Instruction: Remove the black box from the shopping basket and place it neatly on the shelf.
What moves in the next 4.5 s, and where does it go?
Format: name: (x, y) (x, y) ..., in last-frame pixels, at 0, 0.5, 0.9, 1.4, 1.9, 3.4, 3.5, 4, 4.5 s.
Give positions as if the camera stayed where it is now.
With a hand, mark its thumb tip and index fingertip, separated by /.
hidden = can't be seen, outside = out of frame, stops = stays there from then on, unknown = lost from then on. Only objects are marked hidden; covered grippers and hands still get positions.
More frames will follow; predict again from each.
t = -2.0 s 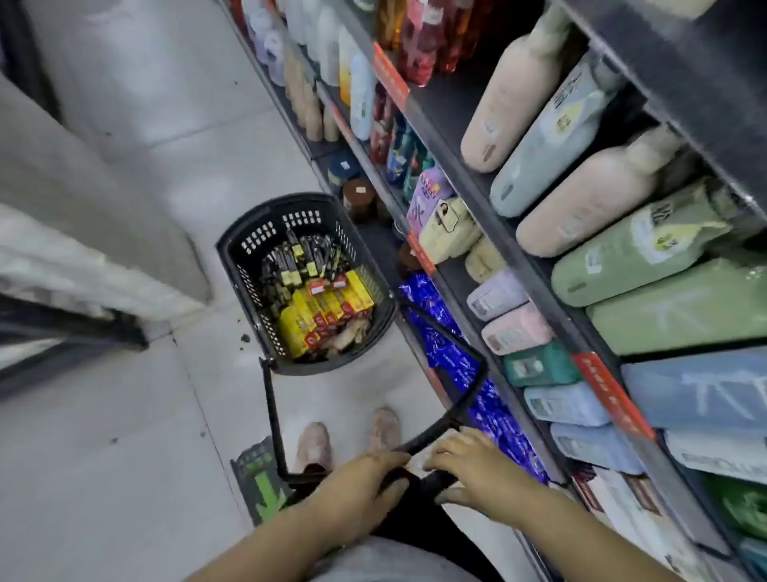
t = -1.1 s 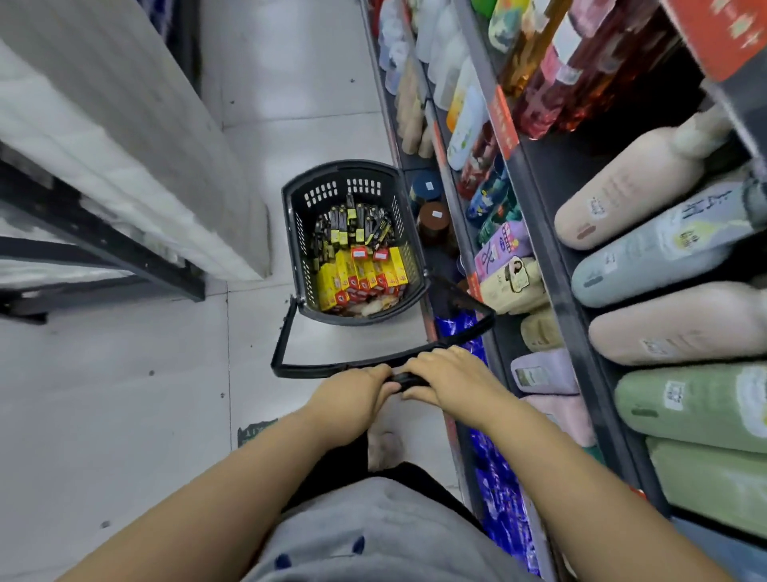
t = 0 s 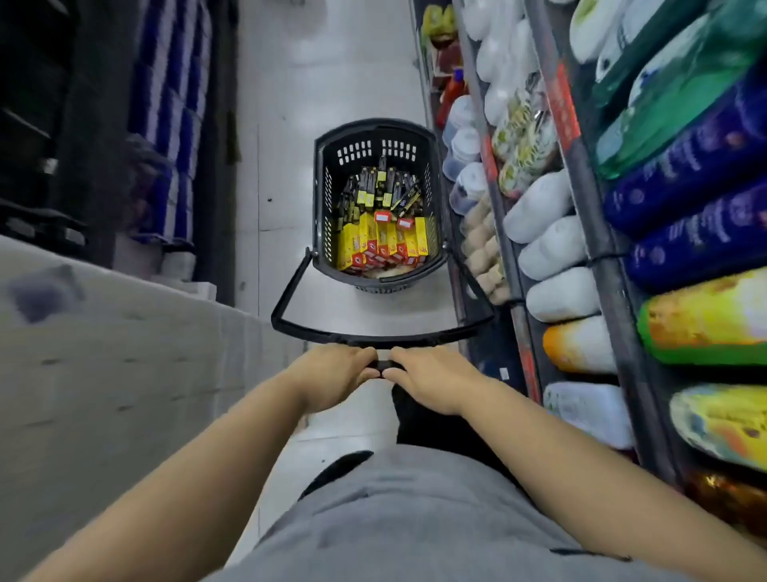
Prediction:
black shopping basket: (379, 205) (367, 48) outside outside outside outside outside outside outside
left hand: (379, 368)/(365, 368) (376, 142)/(363, 152) outside/(348, 3) outside outside outside outside outside outside
right hand: (382, 367)/(396, 369) (381, 141)/(391, 150) outside/(372, 14) outside outside outside outside outside outside

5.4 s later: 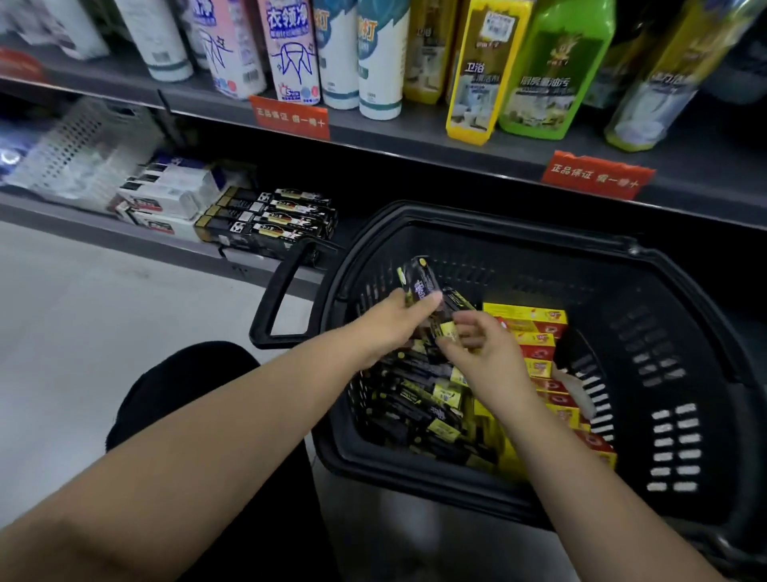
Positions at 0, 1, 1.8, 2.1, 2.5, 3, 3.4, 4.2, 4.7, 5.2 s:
black box with yellow end: (429, 300) (415, 324) (397, 311) (388, 303) (351, 255) (346, 247) (304, 237) (301, 256) (268, 256) (234, 239)
black box with yellow end: hidden (434, 330) (419, 317) (411, 307) (374, 259) (370, 250) (329, 240) (322, 253) (288, 246) (252, 232)
black box with yellow end: hidden hidden (465, 317) (434, 306) (400, 260) (395, 249) (356, 238) (347, 248) (306, 238) (269, 225)
black box with yellow end: hidden hidden hidden hidden hidden (431, 278) (387, 238) (370, 214) (360, 225) (352, 264)
left hand: (440, 294)/(416, 297) (437, 309)/(431, 317) (421, 294)/(415, 294) (432, 308)/(417, 290) (395, 267)/(379, 244) (387, 252)/(369, 233) (347, 242)/(330, 220) (337, 247)/(318, 243) (296, 233)/(288, 249) (261, 219)/(244, 224)
right hand: (435, 336)/(446, 314) (419, 335)/(440, 342) (455, 315)/(448, 308) (440, 298)/(430, 289) (413, 361)/(417, 331) (440, 304)/(441, 284) (377, 229)/(367, 238) (365, 196)/(367, 186) (360, 202)/(383, 212) (359, 267)/(361, 253)

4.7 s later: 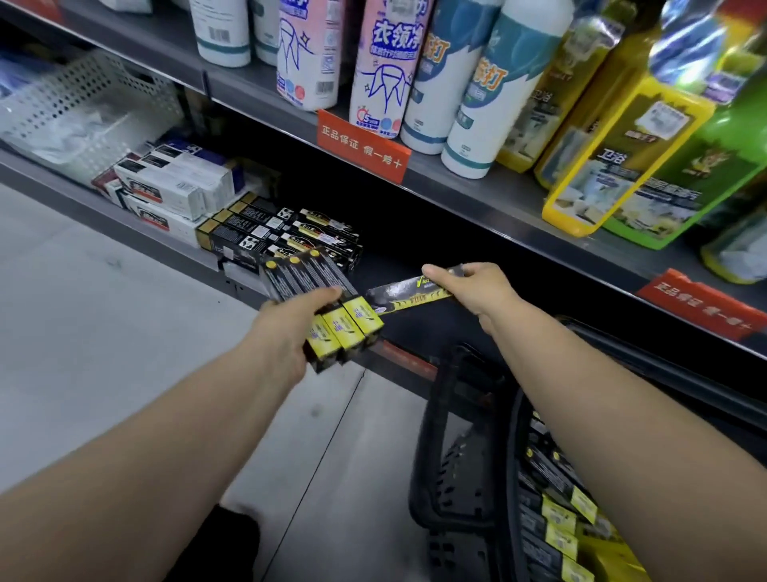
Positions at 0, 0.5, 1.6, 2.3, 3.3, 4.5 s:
black box with yellow end: (298, 310) (256, 273) (288, 270) (297, 268) (306, 273) (395, 263)
black box with yellow end: (326, 302) (280, 269) (308, 271) (317, 271) (391, 286) (374, 291)
black box with yellow end: (348, 294) (300, 260) (382, 261) (362, 300) stops
black box with yellow end: (413, 290) (372, 315) (362, 311) stops
left hand: (344, 292)/(323, 302) (297, 257)/(271, 255) (325, 264)/(300, 256) (331, 264)/(311, 254) (323, 249)/(314, 255) (349, 285)/(345, 264)
right hand: (420, 265)/(441, 281) (382, 322)/(385, 305) (386, 243)/(394, 241) (366, 322)/(373, 298) (403, 268)/(412, 279) (408, 273)/(411, 262)

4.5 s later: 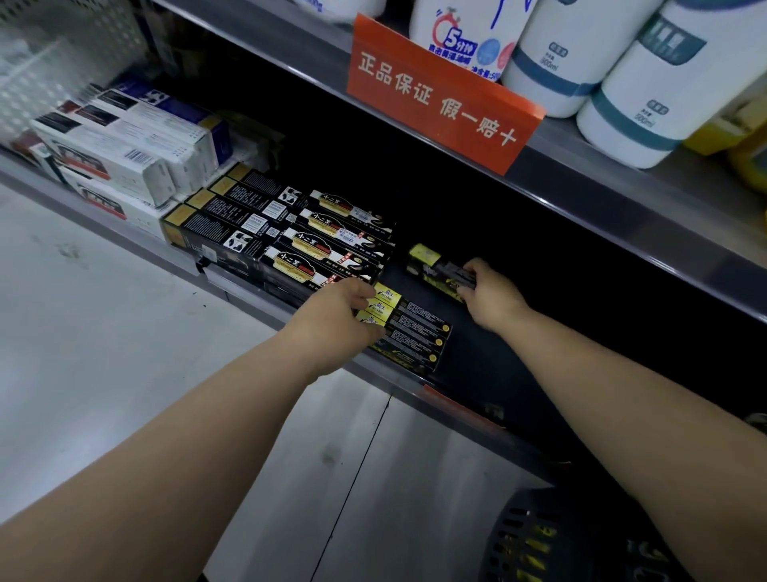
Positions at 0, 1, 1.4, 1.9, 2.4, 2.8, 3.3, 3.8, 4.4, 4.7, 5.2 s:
black box with yellow end: (441, 271) (421, 303) stops
black box with yellow end: hidden hidden hidden outside outside outside outside outside (425, 384) (331, 291) (342, 283)
black box with yellow end: hidden hidden hidden hidden hidden outside outside outside (448, 365) (358, 284) (365, 278)
black box with yellow end: hidden hidden hidden hidden hidden hidden hidden outside (519, 361) (458, 288) (424, 289)
left hand: (387, 323)/(379, 284) outside outside outside outside outside outside outside (458, 359)/(450, 344) (366, 278)/(351, 268) (367, 272)/(357, 263)
right hand: (459, 287)/(462, 269) outside outside outside outside/(757, 559) outside outside outside (522, 295)/(527, 320) (478, 261)/(488, 268) (435, 292)/(440, 291)

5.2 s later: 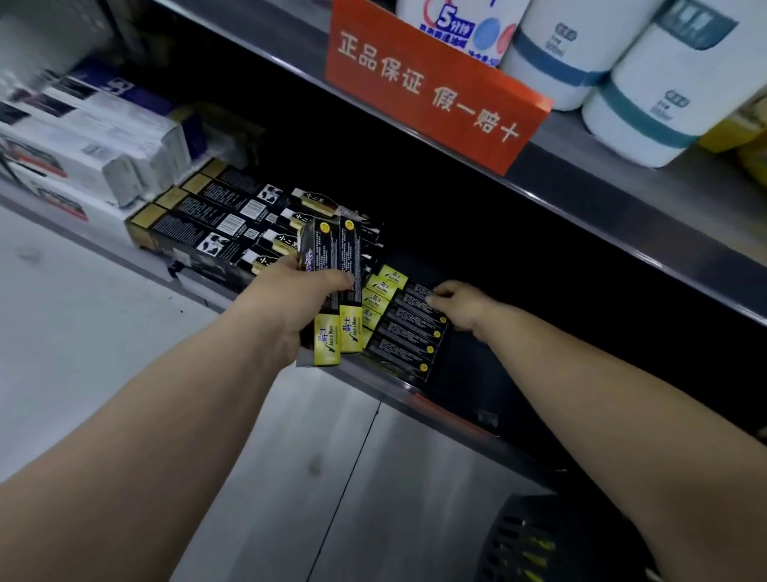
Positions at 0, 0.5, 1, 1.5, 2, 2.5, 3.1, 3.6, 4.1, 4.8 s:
black box with yellow end: (325, 292) (341, 299) (355, 307) (347, 290) (379, 311) (432, 254) (419, 265) stops
black box with yellow end: (350, 284) (366, 293) (412, 324) (420, 269) (419, 273) stops
black box with yellow end: hidden hidden hidden hidden hidden hidden hidden hidden (690, 575) outside
left hand: (352, 278)/(341, 268) (370, 290)/(362, 281) (398, 288)/(385, 298) (368, 270)/(353, 284) (409, 292)/(380, 272) (399, 308)/(394, 290) (446, 311)/(454, 299) outside outside outside
right hand: (425, 294)/(430, 292) (405, 305)/(399, 235) (411, 342)/(412, 284) (448, 288)/(441, 278) (396, 305)/(377, 261) (455, 268)/(451, 254) (444, 292)/(439, 265) outside outside/(703, 534) outside

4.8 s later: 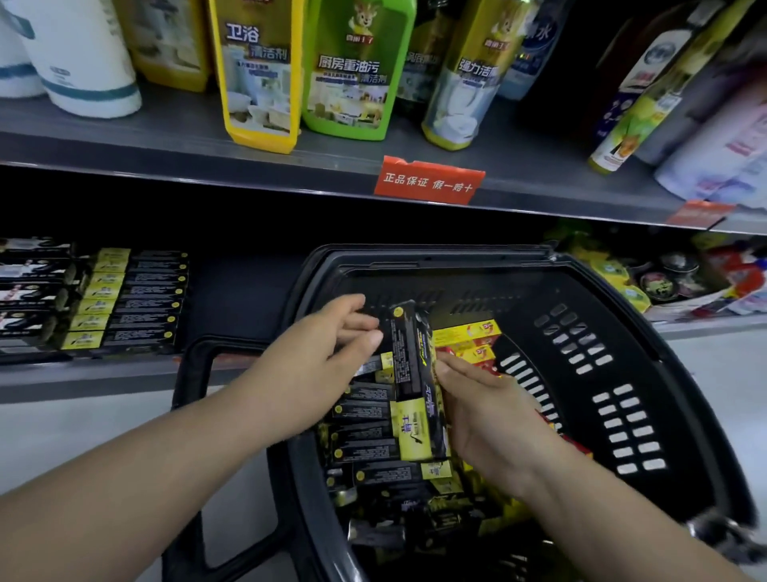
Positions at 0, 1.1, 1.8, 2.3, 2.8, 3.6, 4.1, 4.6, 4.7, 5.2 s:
black box with yellow end: (415, 382) (357, 355) (351, 346) (317, 338) (208, 315) outside outside outside stops
black box with yellow end: hidden hidden (384, 357) (352, 343) (250, 322) outside outside outside outside (100, 263)
black box with yellow end: hidden hidden hidden (406, 363) (266, 327) (77, 286) (97, 340) (86, 343) (58, 338) (58, 338)
left hand: (381, 329)/(378, 283) (384, 323)/(390, 331) (404, 357)/(390, 324) (370, 330)/(352, 298) (272, 291)/(262, 274) outside outside outside outside outside
right hand: (430, 363)/(404, 352) (447, 459)/(440, 428) (411, 418)/(403, 408) (399, 411)/(409, 393) (279, 296)/(300, 331) (111, 266)/(145, 283) (138, 329)/(143, 304) (115, 345)/(129, 307) (72, 331)/(55, 259) (115, 284)/(127, 259)

